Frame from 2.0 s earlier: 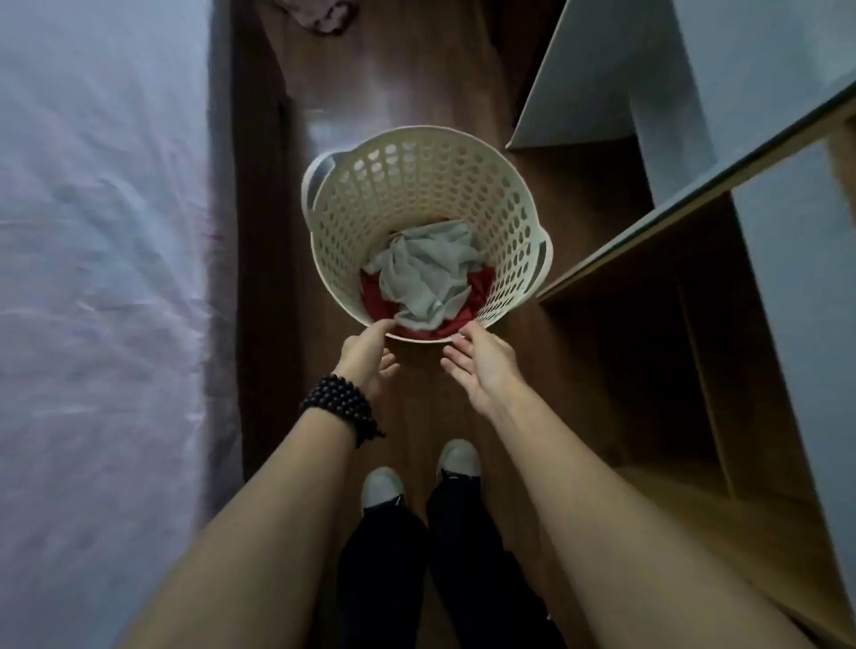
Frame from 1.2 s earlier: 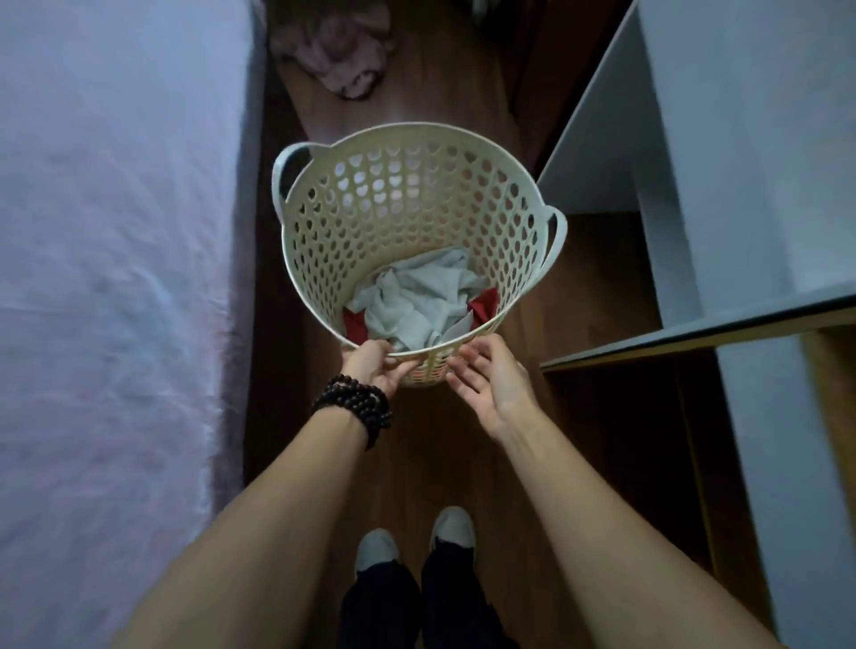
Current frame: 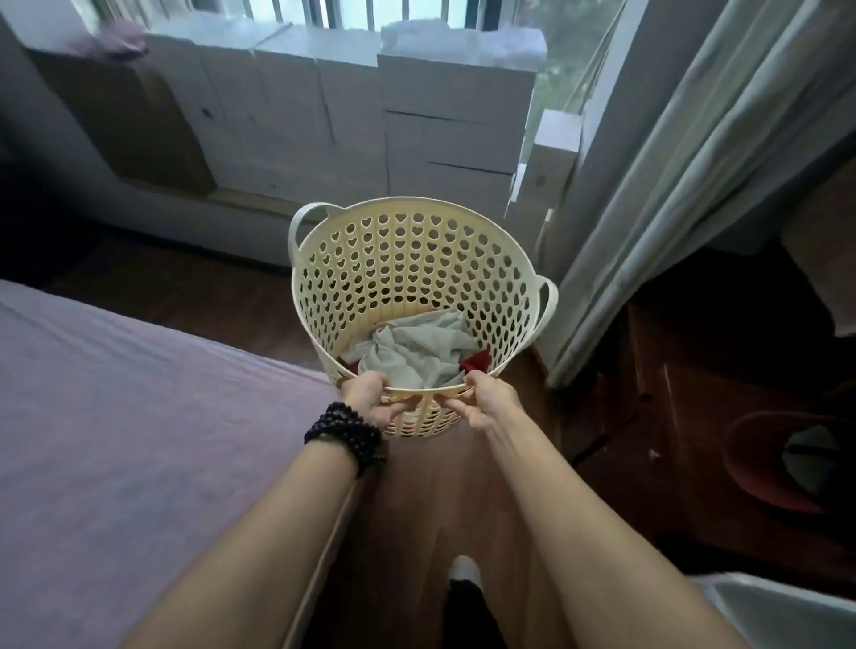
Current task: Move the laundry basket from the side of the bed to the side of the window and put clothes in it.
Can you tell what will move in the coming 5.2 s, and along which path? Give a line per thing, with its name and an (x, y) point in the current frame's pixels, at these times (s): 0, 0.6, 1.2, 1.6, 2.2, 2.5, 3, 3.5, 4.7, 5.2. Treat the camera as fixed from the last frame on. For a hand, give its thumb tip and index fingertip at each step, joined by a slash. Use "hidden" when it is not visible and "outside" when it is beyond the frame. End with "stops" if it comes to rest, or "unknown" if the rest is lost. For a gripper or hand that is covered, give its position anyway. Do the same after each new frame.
white perforated laundry basket: (417, 308) (360, 188) (343, 237) (339, 287) (335, 291) (331, 254) (268, 148) (234, 107) (75, 70) (25, 98)
pink garment: (436, 386) (436, 386) (436, 386) (434, 372) (431, 374) (393, 294) (307, 79) (224, 83) (140, 328) (140, 328)
left hand: (388, 391)/(385, 380) (360, 258)/(355, 259) (363, 288)/(348, 292) (359, 323)/(342, 325) (349, 323)/(344, 323) (350, 286)/(341, 292) (321, 192)/(319, 204) (261, 151)/(258, 143) (108, 117)/(101, 121) (68, 134)/(66, 134)
right hand: (462, 385)/(463, 379) (408, 243)/(405, 236) (395, 285)/(398, 292) (406, 351)/(415, 345) (421, 347)/(420, 343) (391, 263)/(389, 264) (296, 25)/(292, 26) (216, 62)/(204, 46) (84, 75)/(90, 84) (73, 122)/(94, 133)

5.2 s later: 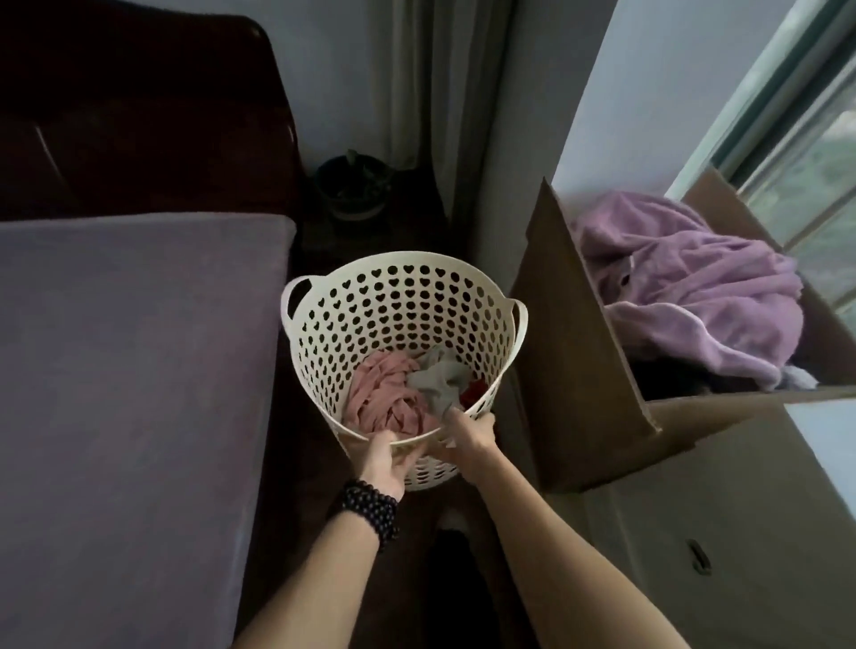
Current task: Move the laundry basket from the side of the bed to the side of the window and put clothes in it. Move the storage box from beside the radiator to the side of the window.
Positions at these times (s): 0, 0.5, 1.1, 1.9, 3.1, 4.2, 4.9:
white perforated laundry basket: (404, 359) (421, 325) (428, 316) (447, 309) stops
left hand: (402, 441)/(404, 432) (415, 365)/(415, 358) (430, 357)/(429, 355) (259, 221)/(249, 184) unknown
right hand: (440, 413)/(465, 415) (438, 351)/(450, 355) (451, 358)/(457, 354) (292, 222)/(284, 202) unknown

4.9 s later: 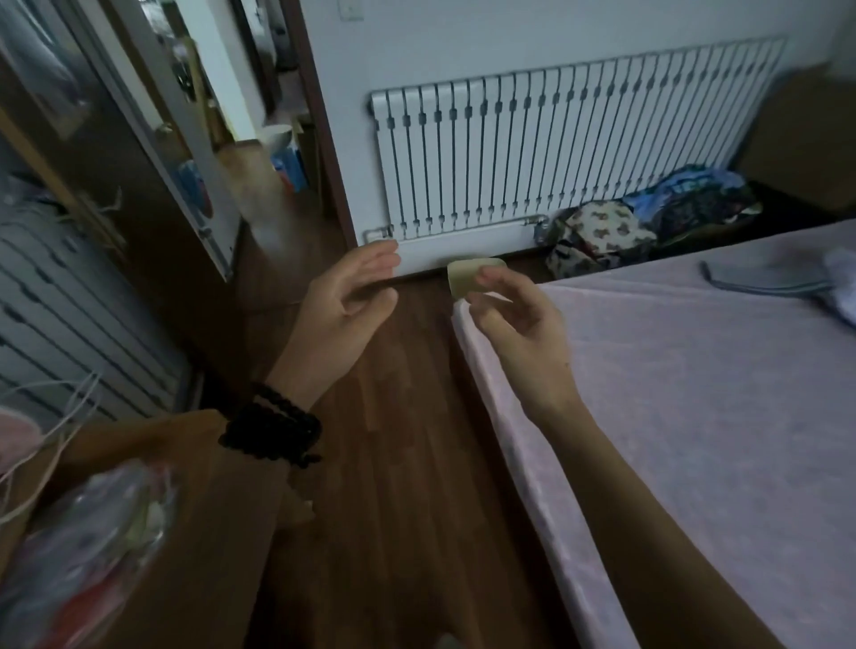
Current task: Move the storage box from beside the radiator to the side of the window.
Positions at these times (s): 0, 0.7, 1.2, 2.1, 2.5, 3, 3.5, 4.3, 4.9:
cream square storage box: (473, 277) (473, 277) (473, 277) (478, 275) (491, 245) (530, 156) (551, 179) (720, 553) hidden
left hand: (394, 291)/(398, 240) (410, 125)/(418, 110) (450, 163)/(453, 164) (456, 284)/(451, 280) (464, 254)/(468, 247) (491, 169)/(497, 158) (516, 179)/(543, 175) (669, 494)/(705, 508) unknown
right hand: (475, 306)/(477, 276) (437, 123)/(443, 112) (459, 165)/(465, 168) (467, 298)/(473, 302) (478, 269)/(490, 272) (501, 188)/(515, 183) (503, 210)/(522, 216) (581, 546)/(613, 591) unknown

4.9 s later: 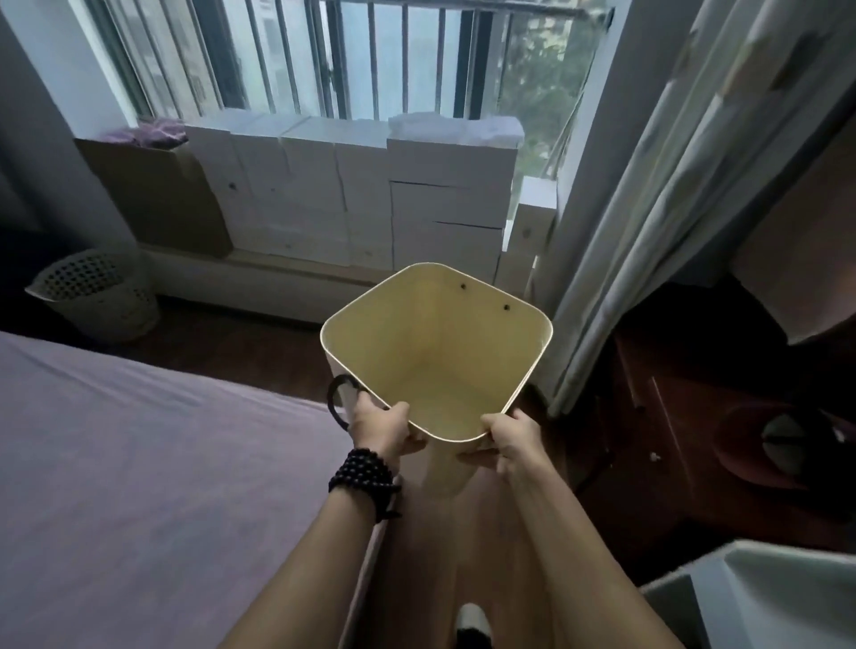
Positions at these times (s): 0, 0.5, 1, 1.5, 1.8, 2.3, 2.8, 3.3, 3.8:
cream square storage box: (436, 359) (388, 236) (309, 196) (221, 197) (177, 207) (147, 253) (165, 295) stops
left hand: (404, 410)/(398, 389) (378, 262)/(369, 257) (308, 211)/(299, 212) (230, 212)/(215, 215) (185, 221)/(168, 225) (169, 259)/(165, 264) (191, 294)/(178, 308) (181, 304)/(186, 314) (179, 310)/(177, 315)
right hand: (479, 429)/(478, 411) (427, 265)/(421, 254) (346, 210)/(340, 206) (262, 203)/(252, 204) (217, 210)/(208, 211) (188, 243)/(178, 244) (199, 282)/(195, 283) (206, 290)/(212, 291) (205, 294)/(204, 295)

